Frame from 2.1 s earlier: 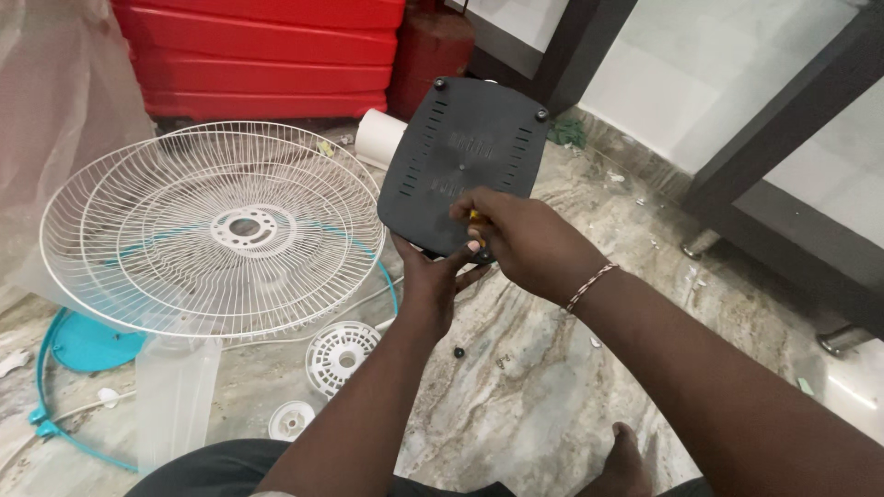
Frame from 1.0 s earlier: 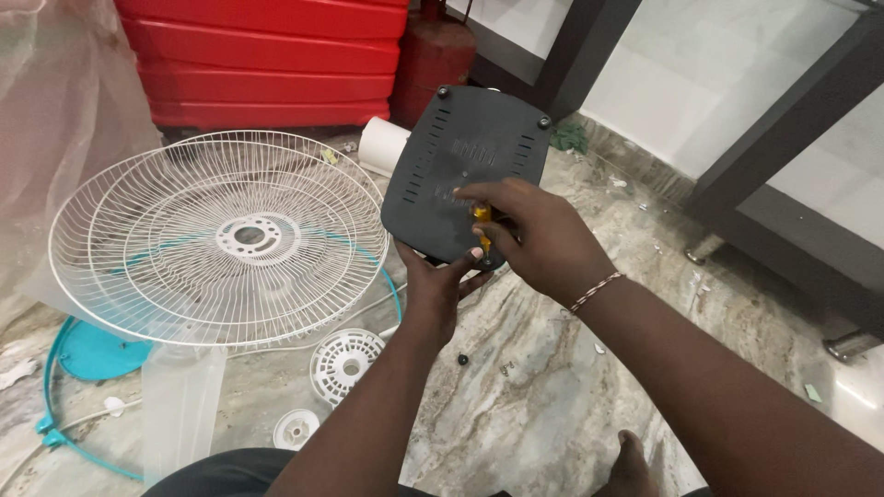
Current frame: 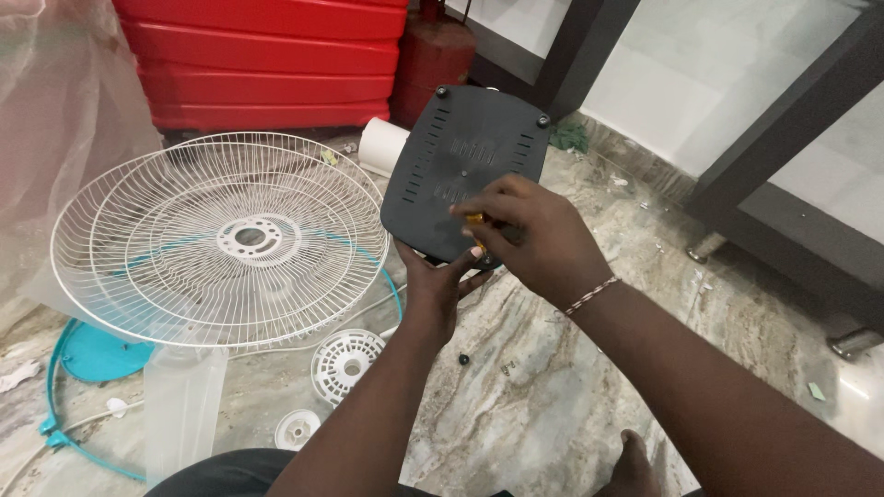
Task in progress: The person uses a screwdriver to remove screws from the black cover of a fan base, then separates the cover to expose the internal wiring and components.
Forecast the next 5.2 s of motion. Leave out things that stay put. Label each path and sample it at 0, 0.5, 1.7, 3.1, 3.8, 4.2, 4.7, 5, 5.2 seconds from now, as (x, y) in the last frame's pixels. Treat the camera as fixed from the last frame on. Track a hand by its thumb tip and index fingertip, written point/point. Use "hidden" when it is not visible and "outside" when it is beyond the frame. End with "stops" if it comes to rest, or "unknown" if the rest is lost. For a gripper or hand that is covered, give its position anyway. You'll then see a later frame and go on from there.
black fan base: (466, 175) (466, 171) (447, 159) (450, 162) (452, 159) (456, 159) stops
yellow-handled screwdriver: (474, 220) (461, 218) (413, 209) (447, 199) hidden hidden hidden hidden hidden
black rubber foot: (474, 258) (474, 258) (474, 258) (474, 258) (465, 241) (469, 244) hidden hidden hidden
left hand: (479, 252)/(408, 221) (477, 251)/(409, 214) (449, 229)/(397, 194) (455, 240)/(395, 203) (456, 236)/(394, 202) (462, 239)/(391, 204) stops
right hand: (474, 234)/(464, 213) (461, 233)/(448, 213) (421, 226)/(405, 202) (451, 206)/(422, 199) (466, 255)/(472, 237) (470, 251)/(477, 241) (476, 251)/(487, 239) (476, 259)/(485, 236) (476, 266)/(485, 233)

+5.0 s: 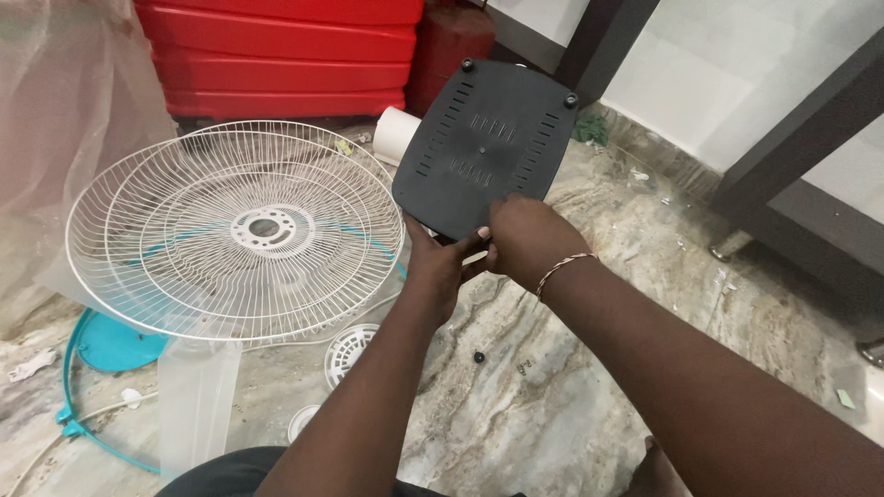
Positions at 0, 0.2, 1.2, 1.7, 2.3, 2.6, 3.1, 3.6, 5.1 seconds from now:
black fan base: (482, 150) (482, 150) (485, 163) (488, 163) (482, 173) (489, 179) (484, 213) (476, 221) (478, 232)
yellow-handled screwdriver: hidden hidden (491, 348) (521, 284) (560, 202) (577, 201) (577, 219) (594, 204) (436, 112)
left hand: (485, 234)/(417, 198) (482, 234)/(413, 199) (494, 246)/(424, 211) (496, 247)/(426, 209) (496, 252)/(426, 215) (457, 217)/(420, 221) (432, 165)/(430, 176) (418, 167)/(426, 180) (424, 176)/(427, 163)
right hand: (496, 254)/(506, 230) (495, 262)/(506, 227) (478, 361)/(479, 355) (491, 311)/(487, 311) (531, 184)/(559, 177) (543, 190)/(562, 183) (539, 213)/(560, 196) (575, 192)/(593, 186) (422, 108)/(425, 94)

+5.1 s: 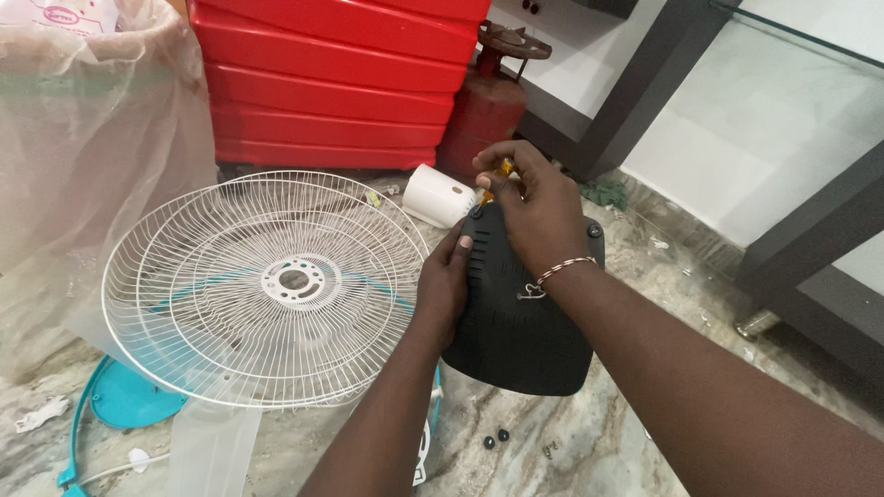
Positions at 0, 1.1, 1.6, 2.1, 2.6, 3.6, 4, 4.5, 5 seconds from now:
yellow-handled screwdriver: (493, 184) (492, 180) (488, 183) (479, 187) (469, 187) (471, 184) (482, 180) (468, 195) (472, 180)
right hand: (480, 179)/(483, 166) (472, 188)/(474, 167) (469, 197)/(468, 173) (463, 200)/(459, 177) (461, 205)/(457, 184) (468, 198)/(460, 180) (473, 185)/(486, 159) (469, 195)/(459, 177) (468, 193)/(468, 162)

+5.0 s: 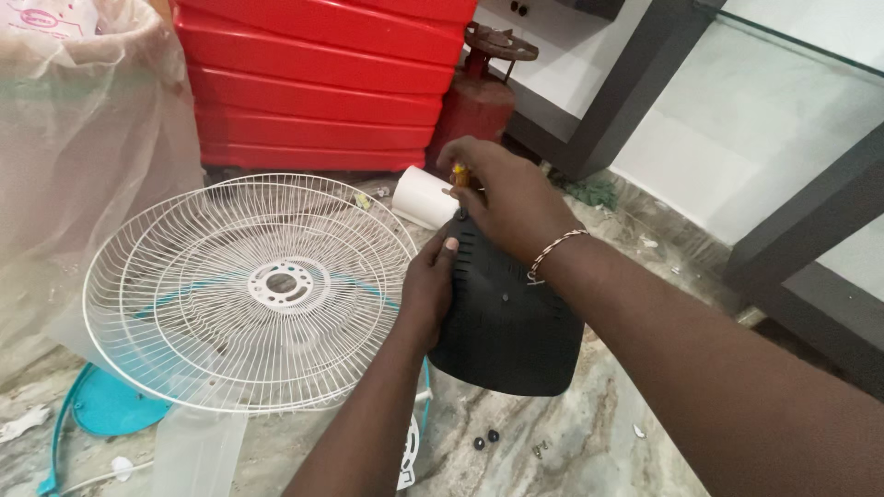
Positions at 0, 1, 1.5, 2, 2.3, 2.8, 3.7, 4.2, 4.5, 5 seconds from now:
black fan base: (506, 298) (505, 294) (504, 294) (503, 295) (503, 294) (518, 293) (523, 293) (524, 288) stops
yellow-handled screwdriver: (460, 179) (470, 196) (478, 189) (479, 188) (473, 185) (471, 183) (497, 187) (519, 177) (503, 169) (514, 164)
left hand: (453, 240)/(456, 227) (449, 241)/(451, 227) (449, 238)/(453, 224) (448, 237)/(454, 223) (452, 236)/(451, 219) (473, 239)/(476, 206) (474, 235)/(479, 197) (476, 231)/(479, 196) (475, 229)/(481, 191) (480, 225)/(481, 193)
right hand: (457, 192)/(456, 162) (472, 195)/(453, 175) (483, 189)/(470, 168) (485, 188)/(470, 165) (468, 191)/(462, 169) (462, 193)/(461, 172) (480, 186)/(483, 163) (511, 173)/(520, 155) (502, 170)/(489, 146) (511, 161)/(511, 117)

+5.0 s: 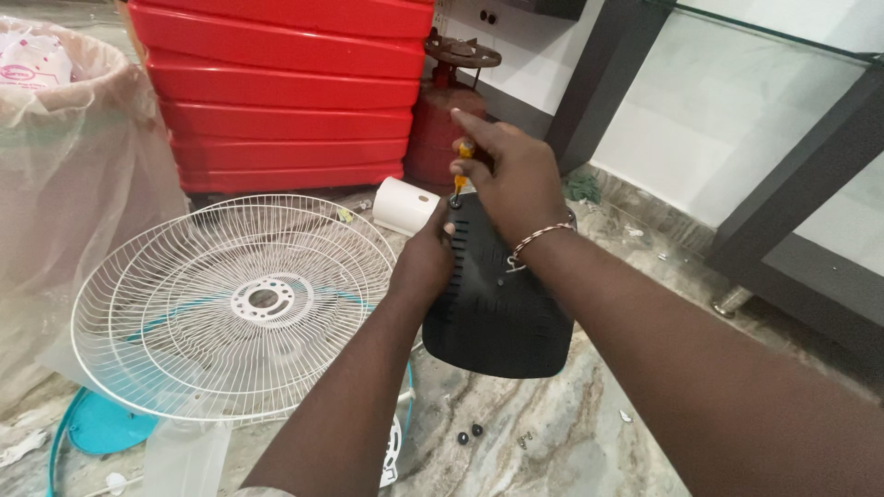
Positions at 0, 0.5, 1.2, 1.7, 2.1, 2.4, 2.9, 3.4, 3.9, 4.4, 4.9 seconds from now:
yellow-handled screwdriver: (461, 168) (461, 169) (470, 169) (483, 174) (501, 179) stops
left hand: (448, 229)/(448, 199) (454, 228)/(453, 197) (460, 222)/(458, 193) (458, 226)/(461, 193) (456, 229)/(459, 194) (461, 222)/(458, 194) stops
right hand: (458, 165)/(453, 125) (442, 174)/(437, 149) (455, 175)/(450, 154) (483, 178)/(482, 151) (498, 174)/(505, 163) (509, 172)/(513, 166) (498, 171)/(511, 162) (494, 161)/(503, 163) (503, 156)/(513, 165) (502, 165)/(507, 165) (501, 179)/(502, 160)

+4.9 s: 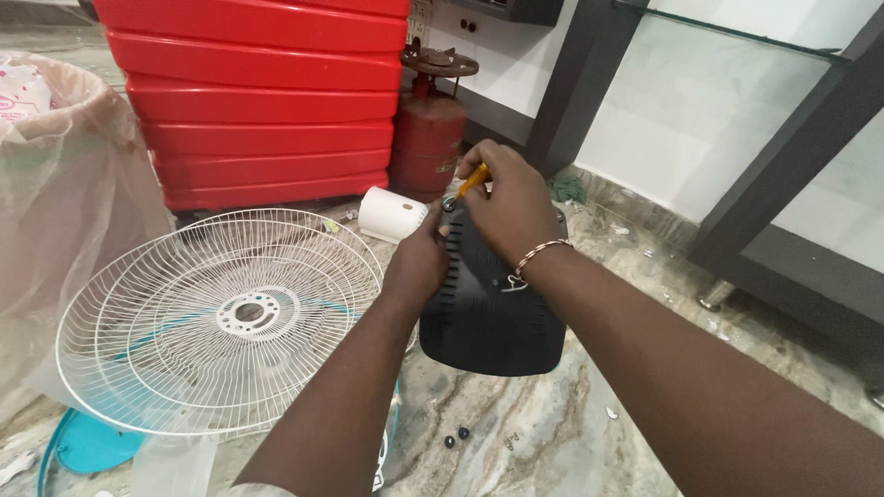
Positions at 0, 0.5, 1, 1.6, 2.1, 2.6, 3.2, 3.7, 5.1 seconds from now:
black fan base: (493, 282) (491, 283) (493, 286) (481, 311) (480, 316) (475, 313) (466, 314) (469, 315) (445, 349)
yellow-handled screwdriver: (472, 181) (476, 185) (499, 222) (523, 260) (519, 262) (516, 264) (514, 268) hidden (527, 293)
left hand: (443, 231)/(440, 201) (440, 231)/(440, 199) (442, 231)/(440, 202) (425, 263)/(425, 224) (422, 263)/(427, 230) (418, 267)/(424, 238) (413, 258)/(413, 231) (415, 264)/(409, 239) (395, 283)/(378, 287)
right hand: (470, 185)/(470, 167) (475, 188)/(473, 152) (446, 225)/(454, 190) (432, 239)/(436, 221) (432, 244)/(446, 221) (427, 248)/(426, 228) (419, 254)/(418, 234) (420, 261)/(417, 230) (412, 294)/(439, 269)

